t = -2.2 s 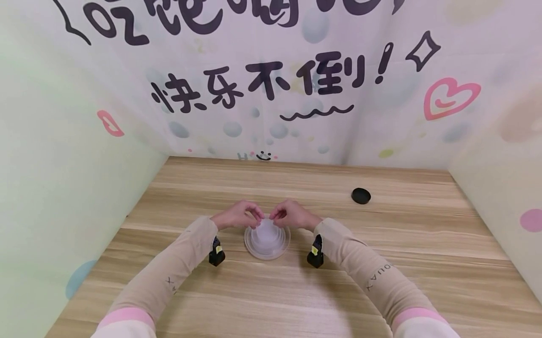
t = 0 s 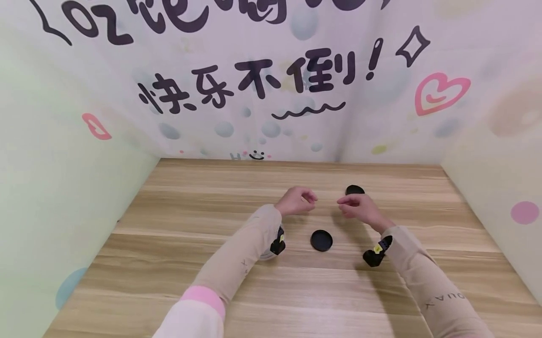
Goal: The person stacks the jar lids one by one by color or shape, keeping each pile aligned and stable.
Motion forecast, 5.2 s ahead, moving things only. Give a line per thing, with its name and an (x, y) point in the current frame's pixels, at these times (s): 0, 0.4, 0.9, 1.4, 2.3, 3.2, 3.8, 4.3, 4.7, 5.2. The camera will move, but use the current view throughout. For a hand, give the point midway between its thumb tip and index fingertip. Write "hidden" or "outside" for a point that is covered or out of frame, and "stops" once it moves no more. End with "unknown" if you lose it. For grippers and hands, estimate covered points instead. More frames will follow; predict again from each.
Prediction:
small black jar lid: (355, 191) (355, 191) (355, 191) (355, 191) (355, 191) (353, 196) (348, 201) (339, 206) (335, 207) (335, 207)
left hand: (314, 203) (324, 201) (332, 196) (340, 192) (350, 197) (349, 197) (341, 201) (332, 204) stops
right hand: (338, 204) (345, 202) (356, 197) (363, 191) (365, 193) (361, 195) (355, 200) (347, 205) (343, 205) (342, 203)

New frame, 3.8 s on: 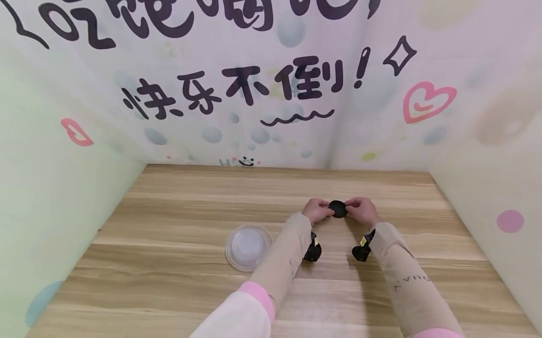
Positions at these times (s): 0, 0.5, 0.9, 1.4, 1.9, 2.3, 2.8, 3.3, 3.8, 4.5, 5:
small black jar lid: (337, 208) (329, 213) (325, 214) (324, 214) (323, 215) (321, 218) (316, 234) (311, 245) (311, 248) (310, 247) hidden
left hand: (331, 207) (322, 210) (318, 210) (318, 209) (316, 208) (314, 211) (310, 225) (305, 236) stops
right hand: (344, 207) (337, 212) (333, 212) (331, 210) (329, 209) (327, 211) (319, 225) (316, 236) stops

